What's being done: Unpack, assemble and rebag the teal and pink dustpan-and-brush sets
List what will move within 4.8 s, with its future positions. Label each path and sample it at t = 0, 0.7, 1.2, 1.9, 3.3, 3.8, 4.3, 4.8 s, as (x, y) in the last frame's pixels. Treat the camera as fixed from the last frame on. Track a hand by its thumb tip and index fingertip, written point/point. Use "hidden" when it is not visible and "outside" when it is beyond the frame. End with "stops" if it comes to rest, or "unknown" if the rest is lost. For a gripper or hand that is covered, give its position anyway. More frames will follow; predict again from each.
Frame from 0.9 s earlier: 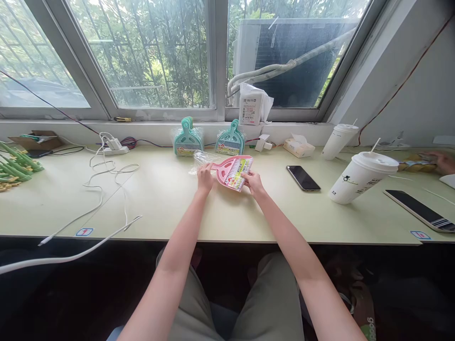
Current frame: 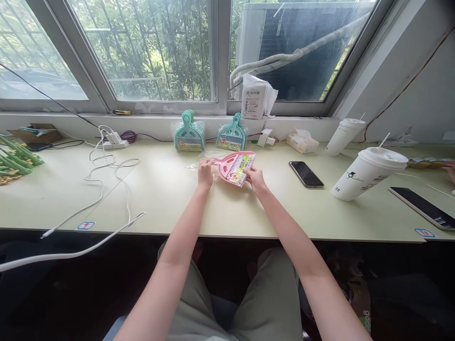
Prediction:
pink dustpan-and-brush set in clear bag: (234, 168) (240, 158) (241, 154) (245, 153) (239, 157) (242, 156) (246, 154) (246, 152)
left hand: (207, 169)/(217, 162) (211, 155)/(205, 151) (233, 161)/(238, 160) (219, 156)/(214, 151) (237, 171)/(243, 167) (239, 175)/(244, 168) (228, 156)/(212, 147) (240, 164)/(243, 164)
right hand: (243, 170)/(243, 167) (246, 164)/(247, 163) (246, 162)/(247, 160) (250, 161)/(251, 159) (244, 164)/(245, 163) (248, 163)/(249, 162) (251, 161)/(252, 160) (253, 162)/(253, 160)

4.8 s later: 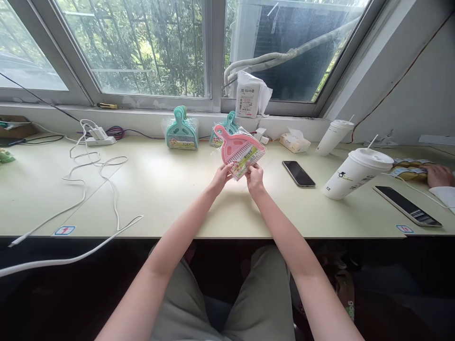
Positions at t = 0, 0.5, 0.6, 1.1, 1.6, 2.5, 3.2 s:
pink dustpan-and-brush set in clear bag: (240, 152) (239, 154) (239, 154) (239, 154) (237, 154) (229, 165) (234, 157)
left hand: (234, 164)/(237, 163) (235, 166)/(232, 160) (235, 166)/(231, 158) (234, 166)/(230, 158) (232, 167)/(228, 156) (219, 171)/(220, 172) (226, 170)/(212, 149)

